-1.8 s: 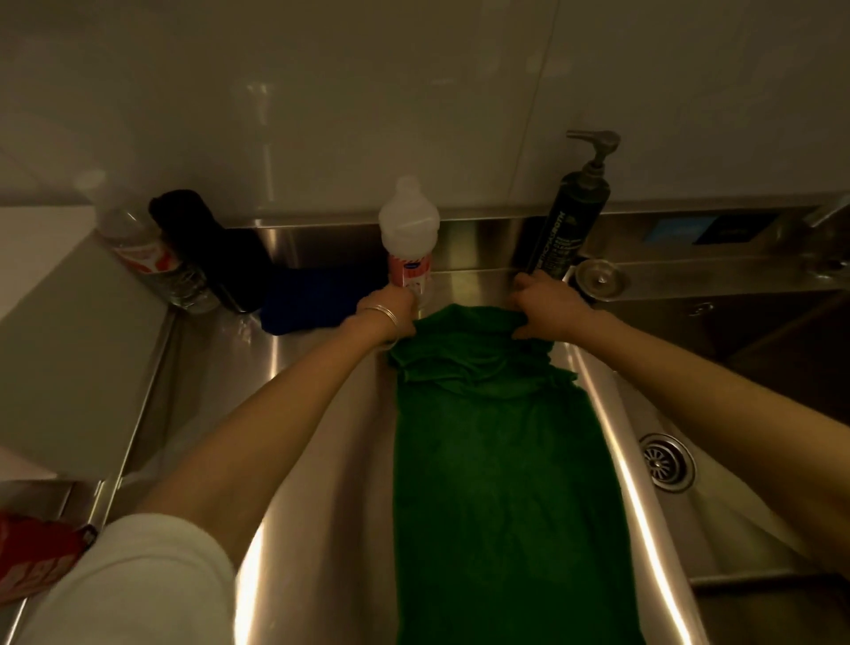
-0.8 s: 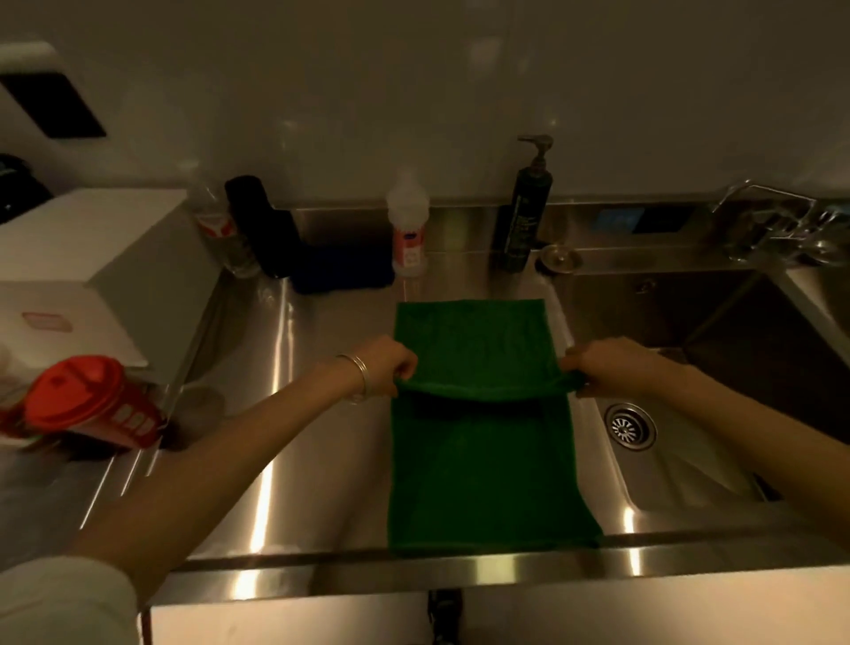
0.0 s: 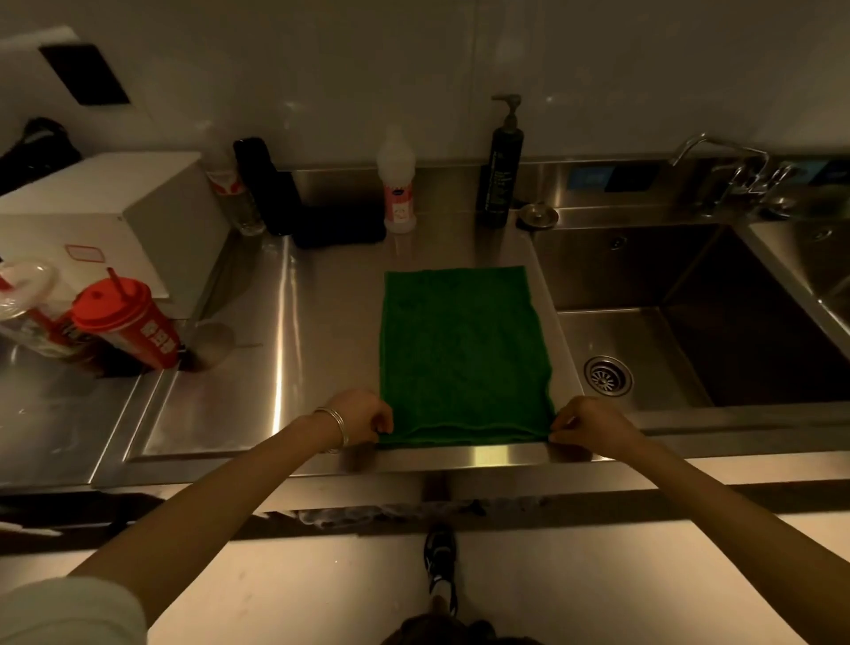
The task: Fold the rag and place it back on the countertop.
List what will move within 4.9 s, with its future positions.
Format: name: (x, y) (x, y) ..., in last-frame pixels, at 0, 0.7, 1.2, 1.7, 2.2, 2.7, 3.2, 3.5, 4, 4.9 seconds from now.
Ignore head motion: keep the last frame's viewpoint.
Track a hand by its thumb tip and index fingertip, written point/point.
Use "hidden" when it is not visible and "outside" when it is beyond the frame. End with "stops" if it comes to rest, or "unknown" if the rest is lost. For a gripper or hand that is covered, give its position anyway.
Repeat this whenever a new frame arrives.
green rag: (464, 355) (465, 353) (465, 356) (467, 366) (464, 320) (464, 338) (466, 344) (467, 342) (470, 354) (459, 338)
left hand: (376, 430)/(390, 422) (400, 407)/(412, 395) (422, 387)/(437, 369) (403, 274)/(403, 260) (395, 239)/(390, 231) (388, 346)/(397, 344) (388, 370)/(395, 371) (406, 349)/(408, 345) (396, 309)/(399, 302) (396, 406)/(410, 379)
right hand: (551, 440)/(554, 436) (539, 412)/(534, 397) (560, 397)/(569, 386) (509, 271)/(506, 258) (520, 237)/(526, 228) (556, 362)/(542, 351) (559, 372)/(546, 369) (552, 359)/(538, 356) (530, 310)/(525, 303) (480, 426)/(466, 394)

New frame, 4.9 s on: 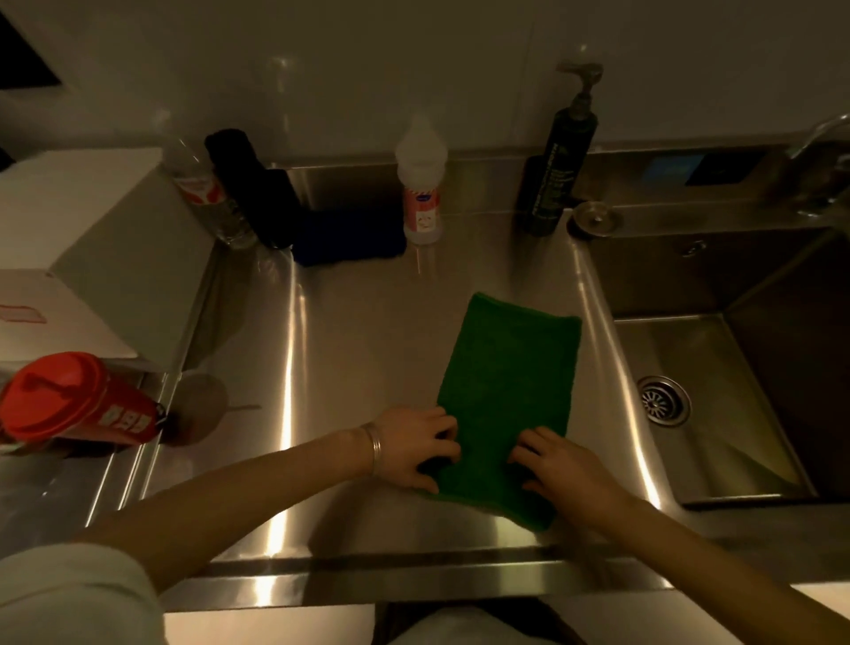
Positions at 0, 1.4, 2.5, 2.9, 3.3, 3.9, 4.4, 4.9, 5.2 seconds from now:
green rag: (507, 403) (514, 396) (510, 411) (511, 415) (508, 408) (496, 399) (442, 364) (331, 203) (338, 224)
left hand: (432, 500)/(447, 460) (468, 469)/(474, 445) (456, 471)/(471, 419) (464, 389)/(451, 376) (446, 453)/(467, 405) (440, 393)/(449, 391) (378, 389)/(390, 365) (283, 217)/(293, 216) (288, 250)/(301, 243)
right hand: (536, 522)/(518, 480) (572, 495)/(561, 458) (564, 486)/(557, 426) (565, 396)/(562, 377) (556, 450)/(551, 411) (552, 406)/(529, 384) (496, 367)/(472, 337) (384, 221)/(369, 202) (394, 256)/(376, 226)

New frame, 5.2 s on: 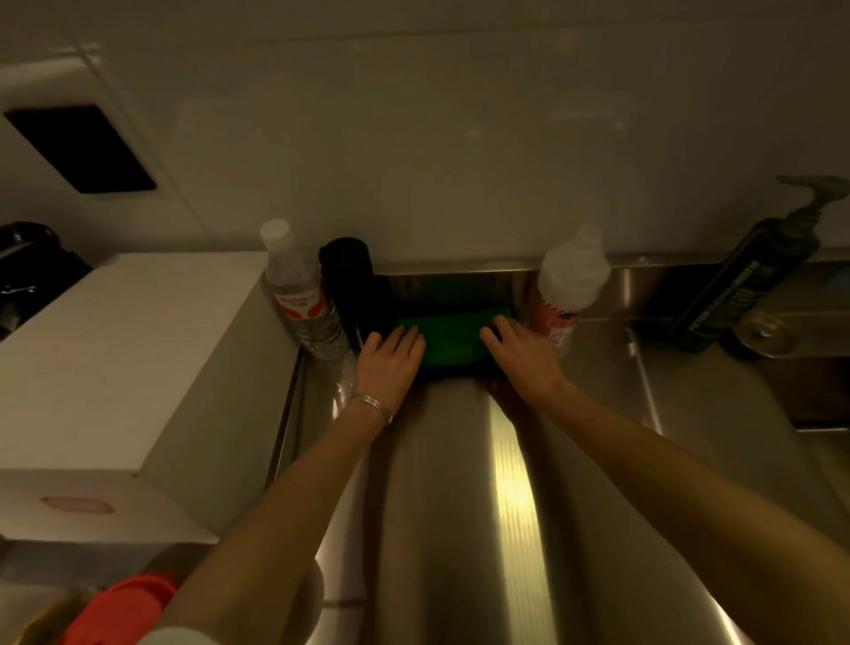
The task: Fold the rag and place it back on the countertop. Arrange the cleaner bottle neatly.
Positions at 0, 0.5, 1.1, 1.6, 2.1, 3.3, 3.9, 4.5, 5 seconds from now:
left hand: (388, 366)/(402, 356) (432, 374)/(437, 327) (833, 519)/(846, 456) outside outside outside outside outside outside
right hand: (518, 377)/(498, 343) (535, 384)/(517, 347) outside outside unknown

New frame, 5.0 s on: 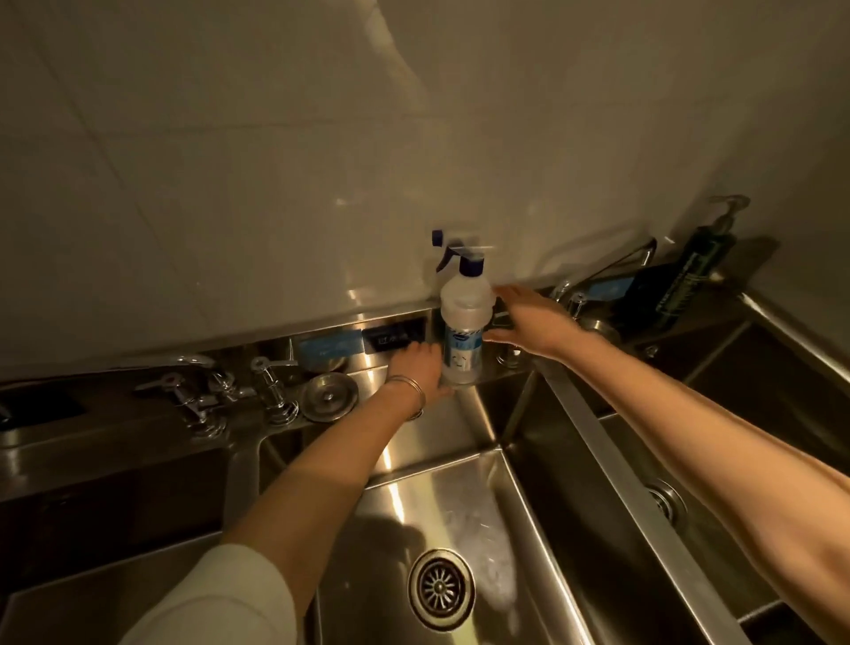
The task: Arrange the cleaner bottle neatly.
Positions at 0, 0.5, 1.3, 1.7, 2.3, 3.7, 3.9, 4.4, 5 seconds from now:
white spray bottle with blue label: (465, 319) (469, 316) (188, 537) outside outside outside outside outside outside
left hand: (455, 383)/(435, 348) (481, 373)/(448, 344) (246, 587)/(209, 527) outside outside outside outside outside outside
right hand: (482, 334)/(484, 292) (471, 321)/(476, 275) (185, 561)/(186, 463) outside outside outside outside outside outside

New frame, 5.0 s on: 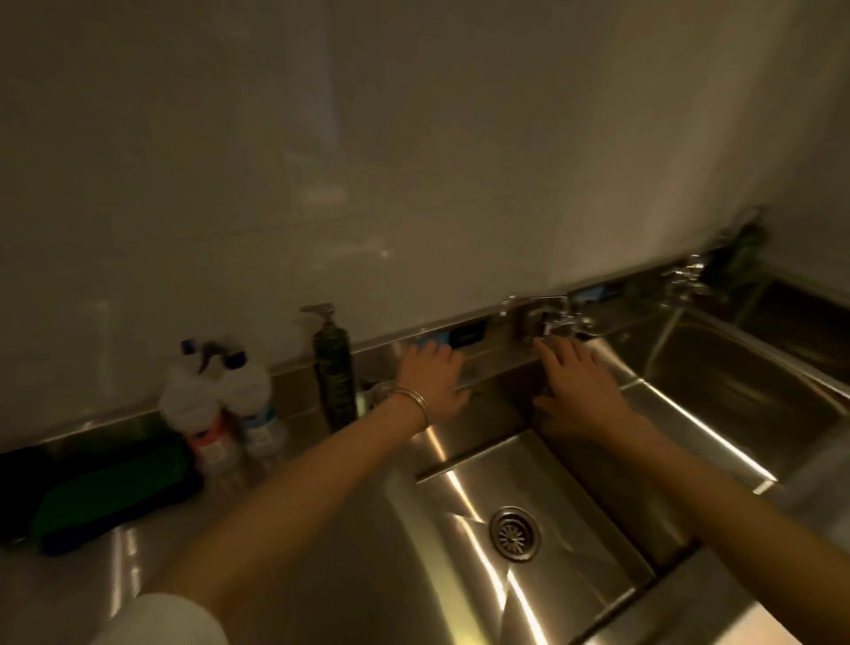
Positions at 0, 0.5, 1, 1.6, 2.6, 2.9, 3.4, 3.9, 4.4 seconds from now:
left hand: (471, 387)/(458, 353) outside/(825, 394) outside outside (847, 273)/(821, 257) (817, 271)/(793, 257) (762, 272)/(738, 265) (741, 282)/(718, 272) (742, 278)/(718, 271)
right hand: (532, 393)/(536, 328) outside outside outside outside outside (795, 240)/(785, 227) (764, 236)/(751, 222) (762, 236)/(751, 226)

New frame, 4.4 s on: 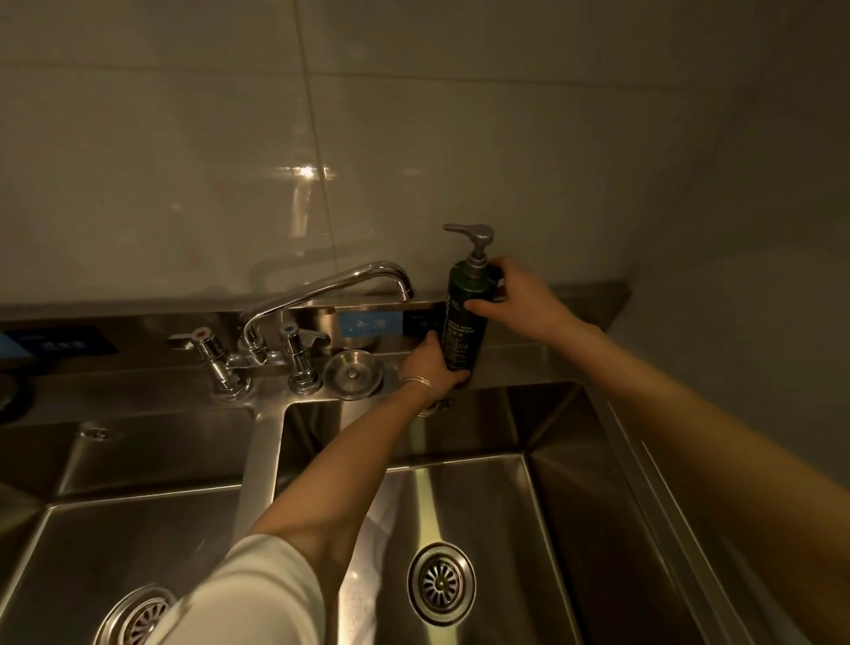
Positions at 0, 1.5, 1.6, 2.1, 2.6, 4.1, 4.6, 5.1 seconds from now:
dark green pump bottle: (467, 318) outside outside outside outside outside outside outside
left hand: (467, 374)/(440, 341) outside outside outside outside outside outside outside
right hand: (466, 303)/(479, 268) outside outside unknown

